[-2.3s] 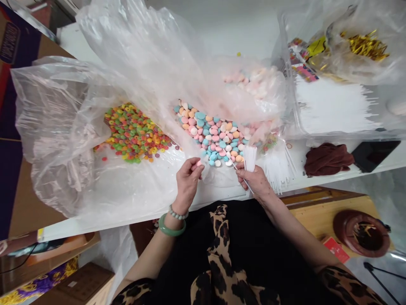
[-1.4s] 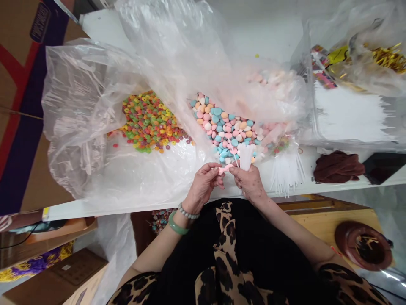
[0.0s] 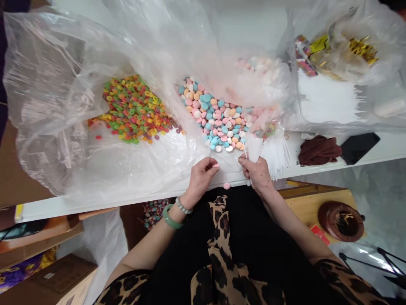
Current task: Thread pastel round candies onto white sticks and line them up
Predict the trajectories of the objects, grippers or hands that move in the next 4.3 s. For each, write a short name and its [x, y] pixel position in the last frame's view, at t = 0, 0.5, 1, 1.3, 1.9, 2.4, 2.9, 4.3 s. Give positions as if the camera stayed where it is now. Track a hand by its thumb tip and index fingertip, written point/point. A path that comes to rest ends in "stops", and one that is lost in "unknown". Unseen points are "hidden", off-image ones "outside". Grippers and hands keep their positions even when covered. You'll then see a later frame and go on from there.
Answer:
bundle of white sticks: [254, 151] [223, 188] [244, 195] [228, 200] [242, 158] [226, 163] [220, 162] [211, 174]
white candy skewer stick: [246, 152] [217, 182] [238, 189] [220, 194] [232, 159] [217, 171] [212, 170] [202, 175]
white round candy: hidden hidden [202, 158] [198, 186] [210, 169] [211, 174] hidden hidden
pink round candy: [216, 165] [208, 172] [198, 180] [192, 185] [204, 168] [205, 168] [208, 172] [191, 168]
left hand: [220, 166]/[220, 166] [221, 151]/[224, 151] [212, 160]/[207, 158] [199, 184]/[196, 181] [209, 169]/[208, 161] [205, 168]/[207, 165] [212, 174]/[212, 167] [193, 170]/[193, 162]
right hand: [239, 159]/[241, 159] [230, 192]/[228, 193] [248, 193]/[244, 193] [237, 194]/[229, 190] [227, 166]/[226, 163] [211, 174]/[212, 173] [211, 173]/[215, 174] [208, 182]/[207, 183]

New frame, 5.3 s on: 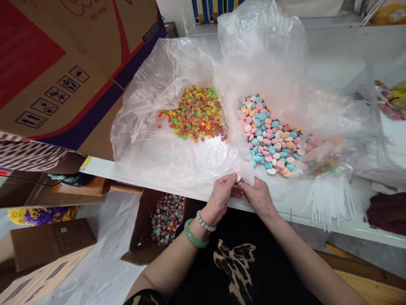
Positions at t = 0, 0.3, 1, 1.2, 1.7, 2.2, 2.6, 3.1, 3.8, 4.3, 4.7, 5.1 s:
bundle of white sticks: [247, 175] [257, 173] [255, 178] [255, 179] [250, 181] [248, 183] [262, 172] [294, 169] [312, 175] [313, 174] [308, 172] [309, 174]
white candy skewer stick: [239, 179] [243, 171] [241, 176] [240, 177] [238, 179] [237, 183] [247, 170] [275, 164] [291, 167] stops
white round candy: hidden [244, 175] [242, 179] [241, 180] [239, 182] [238, 185] [248, 174] [275, 168] [290, 171] stops
pink round candy: [238, 177] [243, 172] [241, 176] [240, 177] [238, 179] [236, 183] [247, 171] [275, 165] [291, 167] stops
dark red gummy candy: hidden hidden [215, 158] [215, 157] [228, 168] [234, 177] [246, 167] [274, 160] [291, 163] stops
blue round candy: hidden hidden hidden hidden hidden hidden hidden hidden [257, 165] [255, 170] stops
left hand: [239, 173]/[242, 182] [225, 143]/[228, 143] [211, 153]/[211, 151] [216, 159]/[218, 159] [229, 166]/[227, 170] [238, 176]/[231, 178] [227, 154]/[225, 152] [229, 148]/[233, 146] [251, 163]/[249, 159] [258, 161]/[263, 158] [252, 166]/[256, 169] [252, 159]/[255, 151]
right hand: [238, 181]/[240, 184] [245, 179]/[248, 182] [245, 184]/[246, 187] [244, 186]/[246, 189] [242, 187]/[244, 192] [242, 190]/[239, 192] [248, 177]/[250, 181] [273, 170]/[273, 174] [289, 173]/[288, 176] stops

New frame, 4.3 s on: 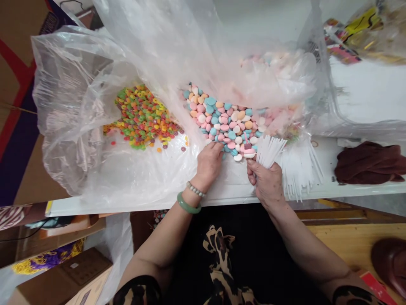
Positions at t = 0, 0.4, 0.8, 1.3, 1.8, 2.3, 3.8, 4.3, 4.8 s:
bundle of white sticks: [270, 153] [265, 153] [266, 154] [256, 158] [256, 159] [251, 161] [212, 186] [215, 176] [224, 169]
white candy skewer stick: [249, 152] [246, 152] [247, 153] [237, 158] [237, 159] [234, 161] [203, 188] [201, 180] [209, 171]
white round candy: [249, 156] [246, 156] [247, 157] [238, 162] [238, 163] [235, 165] [205, 191] [205, 183] [212, 177]
pink round candy: [249, 152] [246, 152] [247, 153] [238, 158] [237, 159] [234, 161] [203, 189] [203, 180] [211, 174]
dark red gummy candy: [247, 147] [245, 147] [245, 148] [236, 153] [235, 155] [231, 157] hidden [200, 179] [208, 170]
blue and white round candy: hidden hidden [207, 142] [202, 180] [198, 183] hidden [195, 178] [195, 174] [205, 166]
left hand: [220, 152]/[225, 148] [217, 159]/[222, 160] [212, 153]/[214, 143] [203, 182]/[204, 178] [200, 185]/[200, 183] [216, 186]/[219, 182] [194, 178]/[199, 173] [194, 176]/[198, 165] [159, 150]/[161, 150]
right hand: [247, 160]/[249, 161] [246, 160]/[247, 162] [246, 161]/[247, 163] [238, 167]/[240, 169] [238, 169]/[240, 170] [235, 171]/[236, 171] [210, 193]/[205, 193] [205, 185]/[211, 189] [213, 179]/[218, 183]

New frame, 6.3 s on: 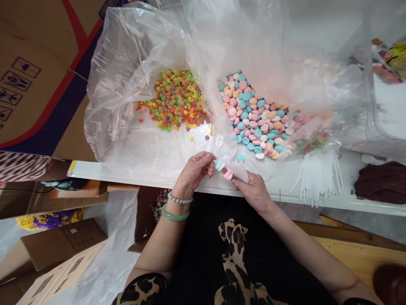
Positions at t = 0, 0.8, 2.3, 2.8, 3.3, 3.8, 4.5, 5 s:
bundle of white sticks: [240, 173] [241, 174] [294, 158] [290, 158] [290, 160] [283, 162] [258, 173] [255, 171]
white candy skewer stick: [225, 171] [228, 171] [273, 155] [269, 156] [270, 157] [263, 160] [243, 170] [241, 169]
white round candy: [229, 176] [232, 176] [272, 161] [269, 163] [270, 164] [263, 167] [247, 176] [245, 175]
pink round candy: [227, 174] [230, 174] [270, 159] [268, 159] [268, 160] [261, 163] [245, 173] [243, 172]
dark red gummy candy: [225, 170] [228, 170] [269, 155] [266, 155] [267, 157] [259, 160] [242, 170] [241, 170]
blue round candy: [240, 158] [240, 158] hidden [246, 156] [246, 155] [242, 155] [226, 151] [228, 153]
blue and white round candy: [221, 166] [224, 166] [271, 149] [267, 150] [267, 152] [259, 154] [239, 165] [238, 165]
orange gummy candy: [214, 159] [221, 162] hidden [266, 147] [266, 148] [258, 149] [236, 161] [235, 161]
left hand: [214, 156]/[215, 160] [224, 159]/[227, 163] [242, 139]/[241, 138] [241, 165]/[247, 164] [245, 164]/[249, 161] [241, 165]/[247, 162] [228, 149]/[230, 145] [229, 151]/[233, 147]
right hand: [232, 179]/[228, 178] [235, 179]/[232, 180] [276, 163]/[273, 165] [272, 165]/[270, 165] [273, 166]/[270, 165] [267, 169]/[265, 169] [250, 176]/[245, 174] [248, 176]/[243, 174]

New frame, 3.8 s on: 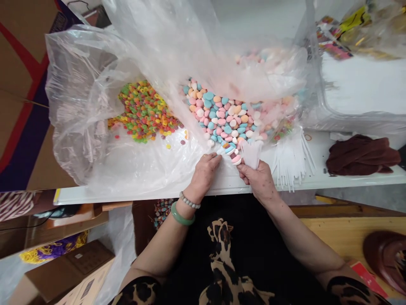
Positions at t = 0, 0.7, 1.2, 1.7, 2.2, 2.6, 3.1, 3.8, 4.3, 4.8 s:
bundle of white sticks: [251, 155] [230, 170] [228, 168] [222, 166] [217, 162] [222, 162] [147, 156] [166, 158] [200, 147] [265, 122]
white candy skewer stick: [233, 156] [218, 168] [217, 168] [213, 166] [213, 165] [210, 159] [147, 158] [102, 167] stops
white candy skewer stick: hidden hidden hidden hidden hidden hidden hidden hidden [190, 166] [248, 139]
white round candy: [237, 162] [224, 173] [224, 173] [219, 172] [213, 169] [218, 167] [158, 159] [126, 168] [105, 173] [105, 173]
pink round candy: [235, 158] [222, 171] [221, 170] [217, 169] [212, 167] [217, 164] [156, 157] [125, 165] [105, 170] [105, 170]
dark red gummy candy: [233, 156] [219, 168] [219, 168] [214, 167] [215, 163] [215, 160] [154, 155] [125, 163] [106, 168] [106, 168]
blue round candy: [219, 153] [199, 153] [202, 155] [206, 158] [206, 154] [206, 151] [140, 152] [100, 160] [105, 159] [105, 159]
blue and white round candy: [230, 151] [214, 165] [214, 165] [211, 164] [211, 161] [211, 158] [144, 155] [102, 166] [106, 165] [106, 165]
orange gummy candy: [226, 147] [208, 162] [208, 162] hidden hidden hidden hidden hidden hidden hidden
left hand: [218, 163]/[224, 159] [196, 152]/[201, 146] [199, 153]/[204, 148] [208, 156]/[213, 153] [210, 156]/[211, 149] [195, 150]/[201, 154] [117, 164]/[136, 168] [104, 173]/[103, 171] [181, 149]/[178, 158] [216, 143]/[222, 136]
right hand: [238, 165]/[237, 164] [222, 174]/[219, 173] [221, 174]/[218, 173] [222, 171]/[218, 173] [214, 171]/[214, 171] [210, 172]/[214, 173] [138, 169]/[146, 167] [158, 171]/[163, 172] [188, 160]/[191, 163] [246, 137]/[247, 136]

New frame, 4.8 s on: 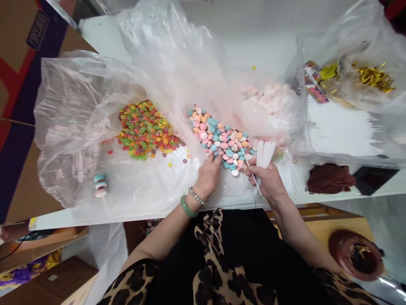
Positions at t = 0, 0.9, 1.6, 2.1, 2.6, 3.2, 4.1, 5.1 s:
bundle of white sticks: [265, 156] [248, 166] [266, 164] [263, 166] [227, 180] [221, 178] [216, 172] [212, 175]
white candy skewer stick: [250, 169] [238, 176] [253, 170] [250, 177] [216, 179] [211, 179] [207, 175] [202, 178]
white round candy: hidden hidden hidden [231, 174] [201, 167] [200, 171] [206, 174] [202, 178]
purple gummy candy: [185, 161] [185, 161] [185, 161] [185, 161] [185, 161] [185, 161] hidden [196, 170]
left hand: [218, 165]/[224, 157] [212, 171]/[211, 169] [239, 175]/[241, 171] [234, 185]/[240, 181] [199, 164]/[203, 161] [199, 169]/[202, 165] unknown
right hand: [249, 167]/[249, 165] [236, 178]/[237, 176] [252, 174]/[253, 172] [251, 178]/[250, 176] [225, 189]/[222, 188] [219, 187]/[217, 187] [211, 180]/[211, 181] [209, 184]/[209, 185]

